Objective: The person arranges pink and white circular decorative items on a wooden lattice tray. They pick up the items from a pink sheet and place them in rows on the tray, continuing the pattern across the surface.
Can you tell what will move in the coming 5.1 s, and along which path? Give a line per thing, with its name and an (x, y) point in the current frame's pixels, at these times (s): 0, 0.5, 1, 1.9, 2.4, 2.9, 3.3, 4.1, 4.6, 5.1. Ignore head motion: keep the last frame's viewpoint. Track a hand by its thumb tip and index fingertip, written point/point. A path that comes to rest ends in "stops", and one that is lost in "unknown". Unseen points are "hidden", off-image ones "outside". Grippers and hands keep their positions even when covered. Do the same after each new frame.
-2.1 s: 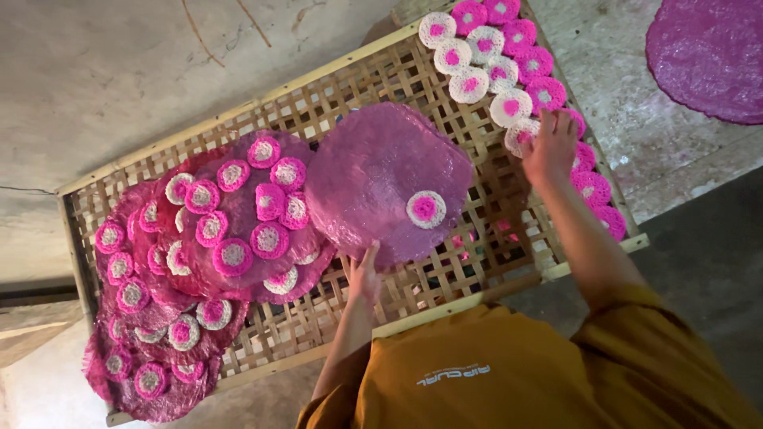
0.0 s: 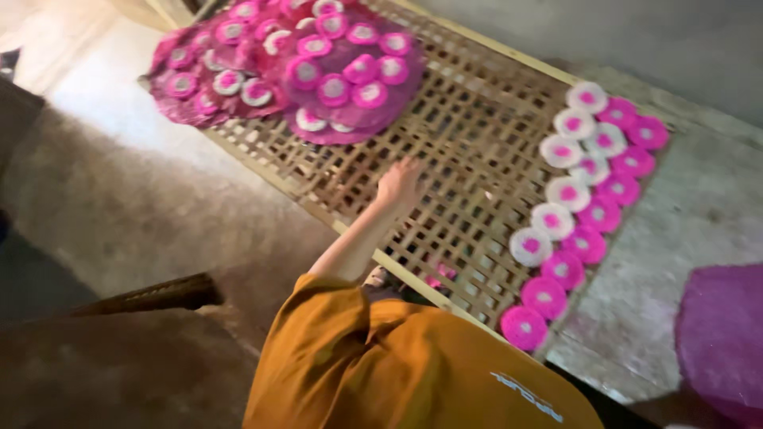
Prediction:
round purple-pink mesh sheet: (352, 72) (352, 72) (376, 138) (416, 151) stops
pink disc with white center: (361, 68) (361, 68) (379, 110) (494, 246) (560, 272) (573, 256) stops
pink disc with white center: (392, 69) (392, 69) (419, 133) (446, 147) (446, 147) (463, 149) (487, 199) (544, 279) (552, 291) (552, 291)
pink disc with white center: (370, 93) (370, 93) (405, 153) (447, 176) (447, 176) (447, 176) (447, 176) (447, 164) (572, 179) (620, 141)
pink disc with white center: (396, 43) (396, 43) (411, 103) (444, 111) stops
pink disc with white center: (362, 33) (362, 33) (371, 98) (403, 121) stops
pink disc with white center: (334, 89) (334, 89) (366, 157) (406, 196) stops
pink disc with white center: (305, 73) (305, 73) (327, 156) (374, 186) stops
pink disc with white center: (331, 24) (331, 24) (334, 94) (369, 122) stops
pink disc with white center: (314, 46) (314, 46) (326, 126) (364, 158) stops
left hand: (421, 184)/(421, 163) (346, 118)/(347, 113) (386, 172)/(397, 167) (490, 239)/(497, 225) (546, 255)/(554, 242) (448, 155)/(455, 140) (480, 217)/(493, 195) (445, 177)/(441, 171) (560, 179)/(562, 168) (525, 130)/(530, 122)

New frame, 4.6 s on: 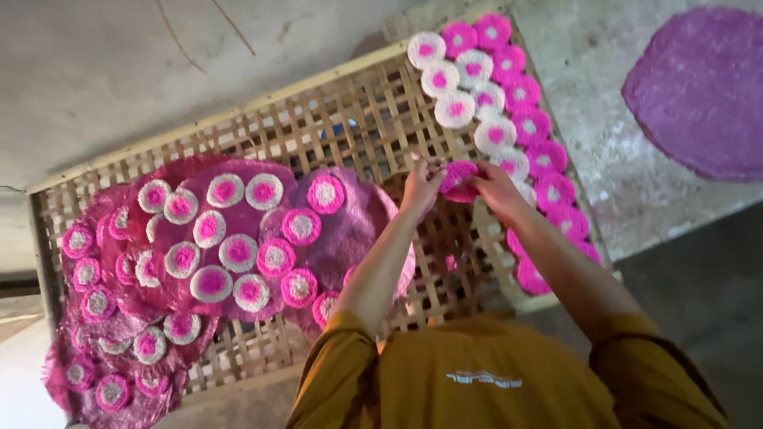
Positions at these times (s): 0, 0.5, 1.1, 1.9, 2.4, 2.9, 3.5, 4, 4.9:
pink disc with white center: (459, 180) (467, 147) (438, 150) stops
pink disc with white center: (325, 193) (325, 193) (408, 188) (457, 190) (468, 169) stops
pink disc with white center: (300, 226) (300, 226) (300, 226) (289, 228) (396, 221) (471, 204) (483, 200) stops
pink disc with white center: (351, 288) (351, 288) (351, 288) (351, 288) (351, 288) (351, 288) (357, 279) (478, 236) (506, 232)
left hand: (447, 170)/(440, 159) (389, 162)/(387, 151) (401, 203)/(390, 180) (311, 225)/(290, 214) (395, 236)/(384, 220) (460, 198)/(458, 181) (361, 288)/(354, 279) (460, 232)/(460, 218) (331, 303)/(326, 280)
right hand: (468, 179)/(464, 169) (471, 148)/(478, 120) (421, 190)/(412, 182) (456, 190)/(463, 167) (414, 216)/(403, 210) (478, 206)/(482, 180) (400, 279)/(393, 265) (481, 240)/(479, 223) (408, 289)/(405, 273)

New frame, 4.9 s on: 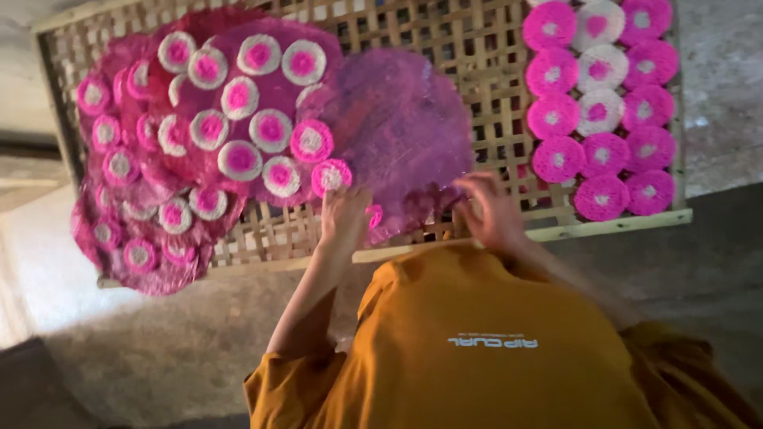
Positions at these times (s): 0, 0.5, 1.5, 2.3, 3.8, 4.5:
pink disc with white center: (371, 216) (555, 202) (604, 210) stops
pink disc with white center: (311, 141) (311, 141) (315, 157) outside outside outside
pink disc with white center: (331, 178) (331, 178) (331, 178) (331, 178) (411, 101) outside
left hand: (374, 213)/(370, 188) (543, 187)/(544, 168) (338, 159)/(314, 146) outside (422, 121)/(411, 116) outside
right hand: (461, 207)/(460, 190) (550, 202)/(546, 189) (445, 179)/(442, 157) outside (454, 95)/(431, 110) outside

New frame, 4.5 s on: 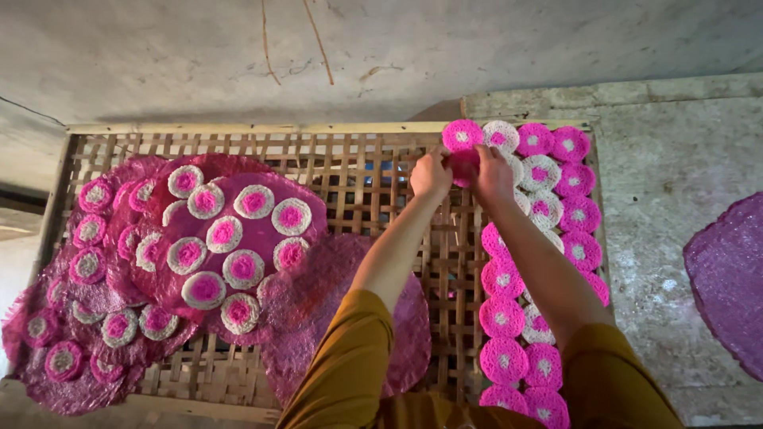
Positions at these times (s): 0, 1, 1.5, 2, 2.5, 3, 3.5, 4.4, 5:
round purple-pink mesh sheet: (346, 319) (508, 256) outside hidden hidden hidden hidden (717, 281) (717, 281)
round magenta mesh sheet: (242, 253) (242, 253) (242, 253) (254, 244) (276, 272) (318, 301) (334, 311) stops
white disc with pink center: (291, 217) (291, 217) (291, 217) (291, 217) (322, 226) (372, 252) (379, 255) (482, 205) (476, 196)
white disc with pink center: (254, 201) (254, 201) (254, 201) (254, 201) (285, 214) (333, 239) (348, 244) (409, 233) (474, 233)
white disc with pink center: (291, 254) (291, 254) (291, 254) (291, 254) (326, 263) (381, 289) (392, 305) stops
white disc with pink center: hidden (276, 306) (276, 306) (276, 306) (298, 305) (337, 326) (377, 347) stops
white disc with pink center: (224, 234) (224, 234) (224, 234) (224, 234) (255, 251) (301, 281) (308, 295) stops
white disc with pink center: (243, 268) (243, 268) (243, 268) (243, 268) (274, 284) (318, 318) (328, 336) stops
white disc with pink center: (240, 312) (240, 312) (240, 312) (240, 312) (275, 324) (328, 374) (337, 375) stops
white disc with pink center: (205, 200) (205, 200) (205, 200) (205, 200) (231, 224) (269, 248) (277, 260) stops
white disc with pink center: (186, 255) (186, 255) (186, 255) (186, 255) (219, 275) (261, 305) (262, 312) (264, 326) (264, 326)
white disc with pink center: (203, 290) (203, 290) (203, 290) (203, 290) (234, 311) (272, 350) (284, 372) stops
left hand: (449, 166)/(448, 155) (318, 345)/(306, 334) (374, 384)/(364, 367) (309, 309)/(302, 294) (324, 313)/(330, 298) (369, 343)/(371, 327) (332, 252)/(324, 241) (407, 233)/(403, 218) (465, 224)/(462, 212)
right hand: (471, 166)/(477, 146) (586, 255)/(592, 250) outside (623, 326)/(654, 319) (387, 324)/(387, 311) (370, 295)/(369, 284) (382, 272)/(391, 268) (488, 201)/(499, 184) (488, 229)/(493, 226)

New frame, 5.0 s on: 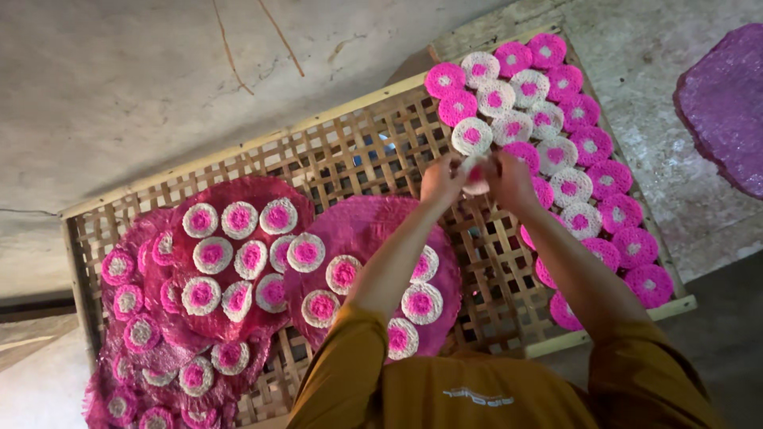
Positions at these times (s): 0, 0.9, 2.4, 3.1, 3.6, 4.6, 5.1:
white disc with pink center: (475, 174) (489, 156) stops
white disc with pink center: (423, 263) (452, 269) (498, 186) stops
white disc with pink center: (421, 303) (421, 303) (480, 264) (492, 226) (517, 218) stops
white disc with pink center: (345, 274) (345, 274) (345, 274) (377, 273) (400, 272) (528, 252) (528, 252)
white disc with pink center: (376, 300) (376, 300) (376, 300) (376, 300) (376, 300) (476, 304) (530, 287)
left hand: (463, 169)/(457, 159) (460, 268)/(451, 254) (470, 248)/(468, 231) (363, 244)/(349, 229) (409, 279)/(403, 271) (476, 311)/(459, 292) (405, 323)/(395, 308)
right hand: (486, 165)/(490, 162) (467, 249)/(449, 252) (486, 263)/(482, 251) (474, 247)/(487, 229) (434, 276)/(423, 274) (494, 290)/(471, 291) (538, 287)/(543, 272)

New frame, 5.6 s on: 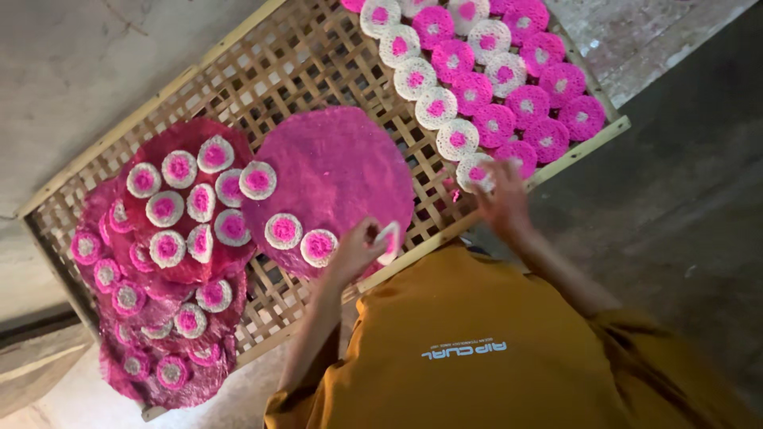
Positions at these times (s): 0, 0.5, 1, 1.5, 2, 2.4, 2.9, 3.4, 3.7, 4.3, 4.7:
white disc with pink center: (458, 139) (471, 127) (465, 123) (461, 125) (459, 124) (460, 124) (456, 154) (456, 154) (456, 154) hidden hidden
white disc with pink center: (387, 242) (512, 194) (532, 200) (531, 199) (519, 191) (488, 189) (479, 205) (480, 219) (480, 219) hidden hidden
white disc with pink center: (258, 180) (258, 180) (258, 180) (258, 180) (258, 180) (258, 180) (258, 180) (258, 180) (270, 174) outside outside
left hand: (389, 245)/(385, 238) (480, 161)/(485, 138) (473, 146)/(476, 125) (482, 159)/(486, 139) (480, 150)/(477, 140) (473, 144)/(472, 133) (332, 181)/(319, 164) (263, 255)/(240, 243) (249, 234)/(230, 225) (289, 226)/(266, 203) (287, 234)/(277, 237)
right hand: (471, 184)/(482, 166) (522, 197)/(515, 186) (541, 203)/(536, 193) (539, 200)/(534, 191) (526, 196)/(522, 186) (495, 191)/(494, 170) (467, 199)/(469, 177) (274, 251)/(264, 244) (257, 210)/(248, 202) outside outside

